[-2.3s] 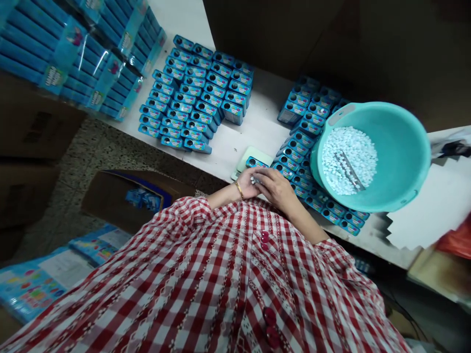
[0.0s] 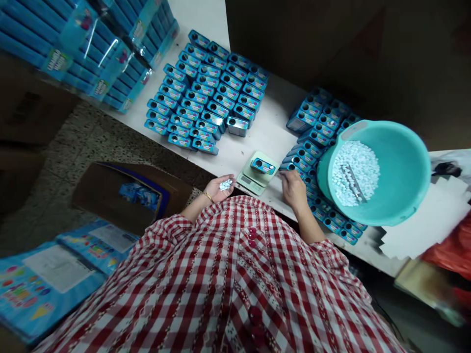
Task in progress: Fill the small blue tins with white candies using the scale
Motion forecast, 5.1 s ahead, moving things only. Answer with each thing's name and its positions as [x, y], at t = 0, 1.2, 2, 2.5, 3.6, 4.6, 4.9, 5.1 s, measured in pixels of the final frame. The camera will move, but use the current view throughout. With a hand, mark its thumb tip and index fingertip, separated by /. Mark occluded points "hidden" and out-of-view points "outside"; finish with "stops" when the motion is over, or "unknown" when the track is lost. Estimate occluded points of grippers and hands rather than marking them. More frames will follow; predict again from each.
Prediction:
small blue tin: [263, 167] [263, 167] [263, 167] [263, 167] [262, 165] [233, 133] stops
small blue tin: hidden hidden hidden hidden hidden [289, 125] [254, 164] [260, 168]
handful of white candies: [225, 184] [223, 185] [229, 187] hidden [212, 183] [207, 181] [216, 179] [224, 183]
right hand: [282, 176]/[277, 173] [277, 172]/[272, 168] [241, 186]/[236, 183] [229, 196]/[226, 200] [265, 174]/[268, 161] [294, 129]/[291, 129] [260, 168]/[258, 166] [242, 179]/[240, 173]

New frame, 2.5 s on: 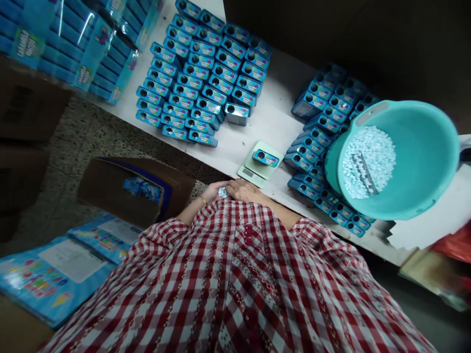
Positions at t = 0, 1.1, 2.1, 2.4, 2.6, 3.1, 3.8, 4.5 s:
small blue tin: [266, 158] [265, 157] [232, 122] stops
small blue tin: hidden hidden [295, 111] [256, 156] [262, 160] stops
handful of white candies: hidden [212, 177] [206, 176] [216, 174] [224, 177] [221, 188] [236, 173] [225, 176]
right hand: [230, 191]/[227, 195] [268, 166]/[271, 152] [300, 115]/[296, 115] [262, 160]/[260, 159] [244, 173]/[241, 166] [226, 190]/[224, 190] [255, 163]/[249, 162] [274, 157]/[269, 156]

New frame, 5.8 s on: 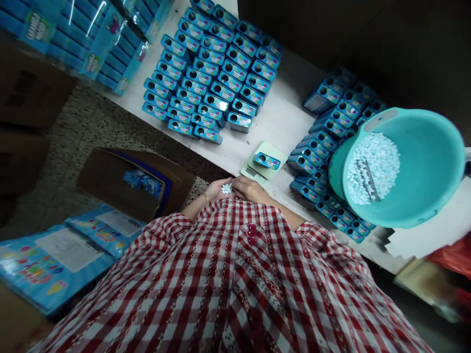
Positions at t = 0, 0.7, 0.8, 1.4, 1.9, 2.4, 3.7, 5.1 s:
small blue tin: [266, 161] [266, 161] [266, 161] [266, 161] [262, 156] [254, 162] [270, 159] [270, 159]
handful of white candies: [227, 188] [231, 187] [229, 190] [226, 190] [228, 166] [240, 157] [221, 176] [229, 169]
left hand: [230, 180]/[241, 178] [233, 180]/[245, 178] [233, 182]/[245, 180] [230, 181]/[238, 177] [229, 157]/[236, 154] [243, 147]/[248, 147] [221, 167]/[226, 166] [229, 160]/[235, 158]
right hand: [234, 187]/[230, 190] [239, 193]/[234, 188] [232, 201]/[226, 197] [232, 192]/[228, 190] [264, 164]/[265, 154] [259, 167]/[250, 154] [279, 180]/[278, 171] [271, 166]/[274, 156]

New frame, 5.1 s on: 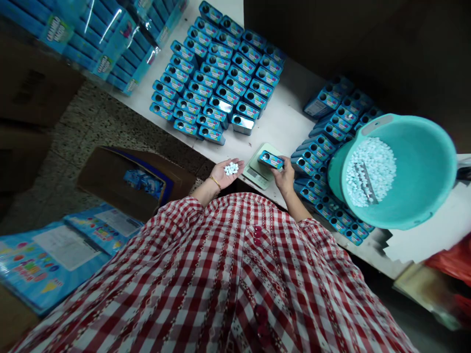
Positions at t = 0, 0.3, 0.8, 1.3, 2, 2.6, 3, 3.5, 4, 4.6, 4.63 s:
small blue tin: [271, 160] [258, 165] [266, 166] [269, 164] [275, 161] [275, 161] [275, 162] [272, 161] [236, 132] stops
handful of white candies: [231, 169] [240, 163] [245, 163] [247, 162] [222, 169] [223, 169] [221, 170] [210, 171] [207, 167] [222, 169] [222, 169]
left hand: [231, 160]/[237, 159] [240, 154]/[247, 153] [246, 154]/[253, 152] [248, 154]/[255, 152] [222, 161]/[228, 158] [221, 163]/[227, 160] [220, 163]/[226, 160] [209, 164]/[213, 160] [206, 160]/[210, 156] [222, 162]/[228, 158] [222, 162]/[228, 158]
right hand: [272, 167]/[275, 158] [265, 173]/[261, 160] [270, 174]/[266, 160] [275, 173]/[274, 160] [298, 169]/[307, 158] [292, 171]/[300, 160] [280, 171]/[290, 156] [272, 164]/[276, 157] [244, 142]/[244, 132] [299, 169]/[298, 168] [299, 170]/[298, 168]

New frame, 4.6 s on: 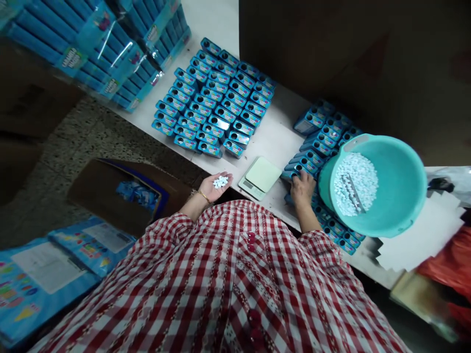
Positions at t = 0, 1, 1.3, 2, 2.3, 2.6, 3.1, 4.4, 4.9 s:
small blue tin: [291, 176] [265, 172] stops
handful of white candies: [220, 181] [222, 196] [222, 198] [241, 179] [238, 179] [233, 188] [229, 190] [234, 203] [244, 204]
left hand: [220, 175]/[226, 171] [225, 188]/[233, 187] [226, 190]/[231, 190] [244, 172]/[251, 171] [239, 173]/[247, 170] [235, 183]/[243, 179] [231, 185]/[239, 182] [241, 199]/[247, 193] [252, 202]/[256, 198]
right hand: [293, 181]/[292, 180] [229, 197]/[225, 195] [229, 199]/[226, 197] [260, 175]/[256, 174] [266, 173]/[260, 170] [259, 186]/[254, 181] [268, 177]/[260, 173] [241, 202]/[237, 199] [249, 201]/[243, 198]

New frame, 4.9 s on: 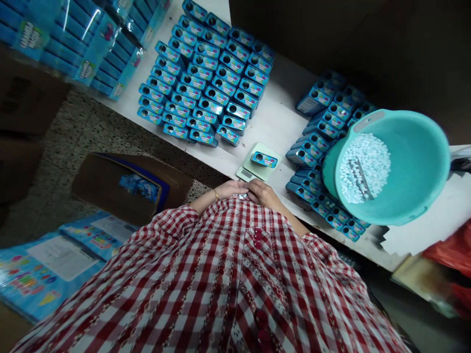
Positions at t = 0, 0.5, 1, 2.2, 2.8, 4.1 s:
small blue tin: [263, 160] [263, 160] [263, 160] [229, 152] [227, 144] [227, 144]
small blue tin: [298, 157] [298, 157] [298, 157] [298, 157] [298, 155] [263, 163]
handful of white candies: [242, 195] [248, 170] [229, 179] [209, 181] [222, 163] hidden
left hand: [250, 192]/[254, 188] [253, 164]/[257, 159] [231, 172]/[238, 168] [215, 173]/[216, 169] [226, 158]/[227, 154] unknown
right hand: [247, 192]/[241, 188] [260, 159]/[256, 158] [268, 170]/[262, 168] [231, 158]/[233, 150] [302, 161]/[299, 160] [223, 192]/[222, 192]

